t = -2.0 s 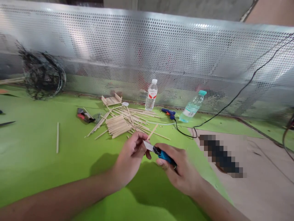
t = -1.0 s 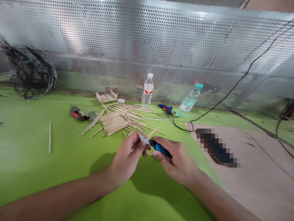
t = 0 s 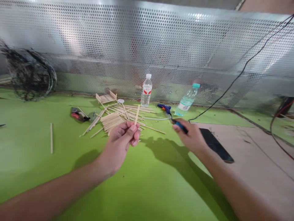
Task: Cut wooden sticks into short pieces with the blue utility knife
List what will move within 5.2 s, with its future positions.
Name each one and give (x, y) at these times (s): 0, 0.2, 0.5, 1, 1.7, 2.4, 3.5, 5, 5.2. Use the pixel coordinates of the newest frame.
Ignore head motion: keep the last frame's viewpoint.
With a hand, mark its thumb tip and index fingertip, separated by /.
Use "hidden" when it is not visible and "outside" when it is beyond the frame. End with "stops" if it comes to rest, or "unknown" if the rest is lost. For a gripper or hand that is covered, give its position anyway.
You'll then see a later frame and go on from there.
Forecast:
blue utility knife: (180, 126) (179, 129) (161, 148) (160, 146) (158, 147) (162, 141) (161, 145) (160, 147) (159, 147)
wooden stick: (137, 117) (139, 117) (146, 128) (150, 130) (149, 132) (140, 121) (146, 130) (150, 132) (150, 133)
left hand: (139, 129)/(140, 134) (137, 128)/(141, 133) (145, 138)/(145, 139) (147, 141)/(147, 143) (145, 143)/(148, 144) (140, 129)/(144, 133) (144, 140)/(145, 143) (148, 144)/(148, 144) (146, 144)/(148, 144)
right hand: (170, 128)/(169, 126) (172, 127)/(170, 124) (154, 149)/(153, 148) (153, 146)/(152, 145) (152, 148)/(150, 144) (156, 140)/(156, 141) (155, 143)/(155, 144) (152, 148)/(151, 146) (152, 149)/(151, 147)

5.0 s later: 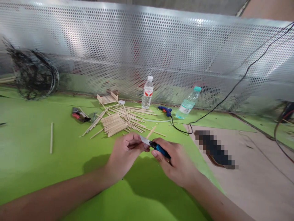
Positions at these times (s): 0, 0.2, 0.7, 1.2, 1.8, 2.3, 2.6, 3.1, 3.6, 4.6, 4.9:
blue utility knife: (160, 150) (159, 150) (160, 149) (161, 143) (164, 143) (164, 141) (164, 139) (154, 151) (153, 155) stops
wooden stick: (150, 134) (150, 135) (150, 132) (144, 130) (143, 127) (142, 127) (128, 110) (142, 122) (149, 141) (151, 150) (145, 129)
left hand: (148, 146)/(147, 146) (146, 146)/(147, 147) (148, 144)/(150, 145) (144, 140)/(146, 143) (143, 134)/(144, 137) (143, 134)/(143, 135) (129, 119)/(131, 119) (139, 128)/(141, 127) (144, 142)/(146, 142) (148, 148)/(147, 152) (141, 135)/(142, 140)
right hand: (151, 151)/(151, 149) (152, 152)/(151, 150) (152, 150)/(151, 148) (157, 142)/(157, 145) (156, 143)/(154, 141) (157, 140)/(157, 138) (157, 138)/(158, 138) (150, 155)/(147, 148) (156, 142)/(152, 137) (155, 148)/(152, 150) (155, 143)/(157, 131)

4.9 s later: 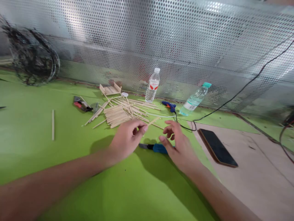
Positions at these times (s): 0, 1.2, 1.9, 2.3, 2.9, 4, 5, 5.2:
blue utility knife: (159, 149) (172, 133) (161, 153) stops
wooden stick: (151, 123) (150, 145) (149, 142) stops
left hand: (147, 129)/(147, 133) (143, 146)/(146, 151) (142, 146)/(142, 150) stops
right hand: (160, 137)/(162, 126) (168, 133)/(169, 127) (164, 157)/(154, 147) (164, 156)/(154, 148) stops

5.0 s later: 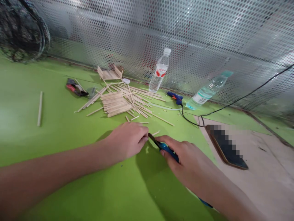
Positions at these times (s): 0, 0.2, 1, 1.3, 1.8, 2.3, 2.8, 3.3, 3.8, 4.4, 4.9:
blue utility knife: (165, 148) (164, 149) (157, 151) (159, 152) (157, 152) (164, 153) (161, 151) (162, 154) (165, 161) (160, 155) (161, 161)
wooden stick: (150, 136) (151, 136) (151, 137) (152, 139) (150, 139) (150, 140) (148, 140) (150, 142) (153, 147) (152, 146) (153, 151)
left hand: (144, 138)/(141, 143) (144, 138)/(141, 143) (144, 138)/(141, 144) (145, 138)/(142, 143) (149, 138)/(152, 140) (151, 135)/(154, 140) (152, 136)/(155, 142) (152, 138)/(153, 143) (155, 144)/(155, 148) (153, 142)/(154, 146) (153, 144)/(154, 149)
right hand: (166, 150)/(156, 142) (165, 151)/(155, 143) (175, 166)/(155, 141) (178, 170)/(157, 145) (172, 163)/(156, 143) (170, 162)/(167, 160) (170, 164)/(166, 153) (175, 172)/(165, 150) (188, 192)/(167, 155) (180, 189)/(163, 151) (181, 196)/(163, 154)

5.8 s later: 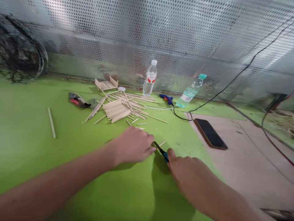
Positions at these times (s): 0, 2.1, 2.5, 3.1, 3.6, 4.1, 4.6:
blue utility knife: (165, 156) hidden (162, 137) stops
wooden stick: (157, 147) (151, 140) stops
left hand: (154, 148)/(147, 145) (159, 148)/(152, 127) (158, 149)/(152, 128) (137, 131)/(134, 121) (131, 125)/(135, 108) (137, 129)/(141, 126) (128, 121)/(134, 121)

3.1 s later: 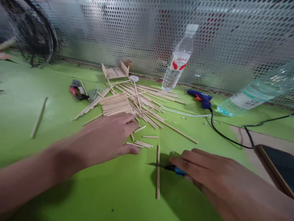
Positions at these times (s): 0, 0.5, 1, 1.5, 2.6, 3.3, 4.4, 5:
short wooden stick piece: (132, 137) (132, 137) (132, 137) (132, 137) hidden hidden hidden (140, 138)
left hand: (138, 149)/(138, 129) (130, 138)/(141, 110) (138, 147)/(146, 141) (125, 131)/(136, 130) (151, 158)/(160, 135) (144, 145)/(150, 135) (150, 151)/(151, 142) (143, 148)/(144, 130)
right hand: (201, 174)/(167, 165) (206, 175)/(168, 165) (208, 177)/(169, 165) (209, 177)/(169, 165) (206, 175)/(171, 167) (206, 173)/(171, 165) (200, 174)/(169, 165) (203, 175)/(170, 166)

